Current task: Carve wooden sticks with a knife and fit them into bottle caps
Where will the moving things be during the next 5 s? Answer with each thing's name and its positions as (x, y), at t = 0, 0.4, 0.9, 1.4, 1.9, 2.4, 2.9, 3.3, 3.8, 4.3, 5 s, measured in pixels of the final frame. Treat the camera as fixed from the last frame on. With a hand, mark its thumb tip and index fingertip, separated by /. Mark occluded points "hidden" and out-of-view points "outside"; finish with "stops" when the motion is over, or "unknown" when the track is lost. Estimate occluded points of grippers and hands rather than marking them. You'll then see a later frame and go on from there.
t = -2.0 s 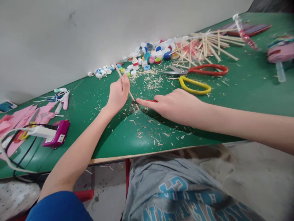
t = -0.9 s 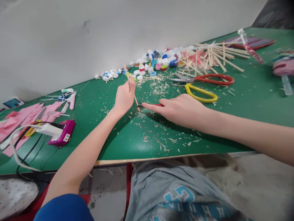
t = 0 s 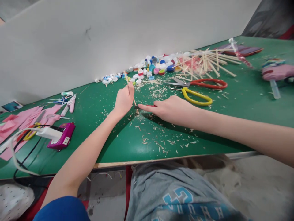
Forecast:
red utility knife: (154, 106) (154, 108) (154, 108) (158, 112) (155, 107) (155, 107) (154, 109) (155, 109) (154, 105) stops
left hand: (134, 81)/(132, 96) (135, 82)/(134, 95) (135, 82)/(134, 95) (132, 81)/(131, 96) (137, 82)/(135, 95) (134, 81)/(132, 96) (138, 81)/(136, 96) (132, 81)/(132, 96) (135, 80)/(132, 96) (137, 81)/(133, 96) (140, 81)/(133, 97)
right hand: (160, 109)/(140, 106) (160, 109)/(140, 106) (161, 111)/(141, 107) (164, 113)/(142, 110) (161, 109)/(141, 105) (160, 111)/(140, 106) (160, 112)/(140, 108) (160, 112)/(141, 109) (158, 109)/(140, 104) (159, 109)/(140, 105) (159, 107)/(139, 103)

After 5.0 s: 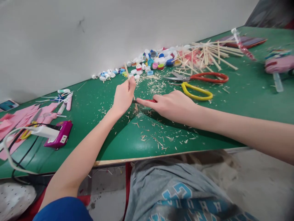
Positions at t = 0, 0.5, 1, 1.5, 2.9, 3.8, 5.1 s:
left hand: (138, 75)/(131, 92) (138, 72)/(132, 92) (139, 73)/(132, 92) (132, 74)/(129, 93) (137, 73)/(133, 92) (127, 75)/(127, 93) (132, 75)/(129, 93)

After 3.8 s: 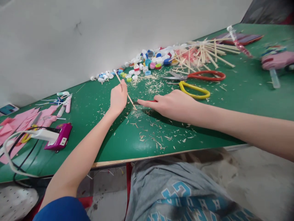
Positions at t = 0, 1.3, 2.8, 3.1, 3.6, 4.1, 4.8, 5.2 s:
wooden stick: (125, 90) (128, 90) (129, 87) (129, 85) (130, 85) (131, 84) (130, 87) (132, 86)
left hand: (125, 76)/(125, 95) (129, 76)/(128, 94) (131, 75)/(130, 92) (131, 75)/(129, 91) (132, 75)/(132, 91) (132, 75)/(134, 90) (132, 74)/(131, 91) (134, 73)/(133, 90)

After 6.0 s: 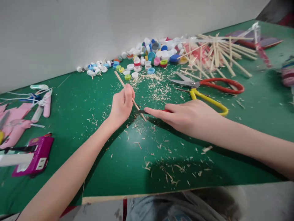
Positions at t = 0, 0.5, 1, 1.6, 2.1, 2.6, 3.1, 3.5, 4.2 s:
wooden stick: (130, 96) (127, 95) (134, 102) (135, 103) (138, 89) (138, 86) (136, 84) stops
red utility knife: (166, 112) (170, 109) (180, 105) (194, 101) (174, 101) (167, 101) (166, 103) (166, 105) (166, 103)
left hand: (130, 81)/(132, 101) (127, 84)/(128, 102) (137, 90)/(132, 106) (136, 88)/(131, 104) (141, 75)/(138, 94) (143, 76)/(139, 93) (139, 78)/(138, 92) stops
right hand: (168, 115)/(146, 109) (176, 112)/(154, 104) (176, 110)/(165, 96) (185, 101)/(174, 91) (176, 107)/(156, 101) (176, 104)/(151, 99) (177, 104)/(151, 102) (178, 107)/(152, 103) (175, 105)/(150, 101)

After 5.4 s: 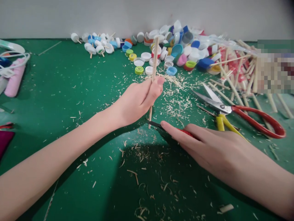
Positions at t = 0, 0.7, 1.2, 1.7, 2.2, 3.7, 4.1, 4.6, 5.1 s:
wooden stick: (153, 83) (150, 82) (148, 85) (148, 85) (153, 83) (168, 85) (161, 83) (167, 90) (159, 85)
red utility knife: (185, 133) (185, 134) (185, 138) (186, 137) (185, 138) (182, 141) (189, 133) (192, 135) (183, 131)
left hand: (166, 73)/(157, 99) (159, 74)/(159, 92) (159, 73)/(154, 97) (160, 73)/(150, 98) (169, 76)/(152, 100) (177, 86)/(164, 107) (169, 81)/(161, 100) (180, 84)/(166, 102) (169, 78)/(157, 98)
right hand: (195, 138)/(162, 123) (201, 144)/(165, 125) (205, 146)/(166, 125) (200, 145)/(166, 126) (205, 147)/(166, 128) (197, 148)/(163, 130) (202, 143)/(168, 122) (209, 146)/(173, 124) (191, 141)/(162, 118)

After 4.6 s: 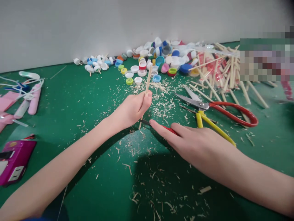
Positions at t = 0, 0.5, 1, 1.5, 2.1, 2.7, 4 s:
wooden stick: (146, 98) (140, 94) (136, 92) (142, 90) (139, 91) (135, 92) (137, 90)
red utility knife: (171, 130) (164, 128) (165, 136) (164, 129) (164, 128) (165, 134) (165, 133)
left hand: (153, 92)/(147, 106) (146, 88)/(142, 104) (147, 90)/(138, 106) (147, 93)/(141, 108) (144, 91)/(140, 106) (142, 91)/(137, 106) (144, 93)/(141, 108)
right hand: (187, 138)/(154, 122) (172, 135)/(147, 119) (176, 145)/(149, 128) (178, 137)/(148, 121) (171, 134)/(148, 121) (180, 142)/(149, 127) (177, 140)/(149, 125)

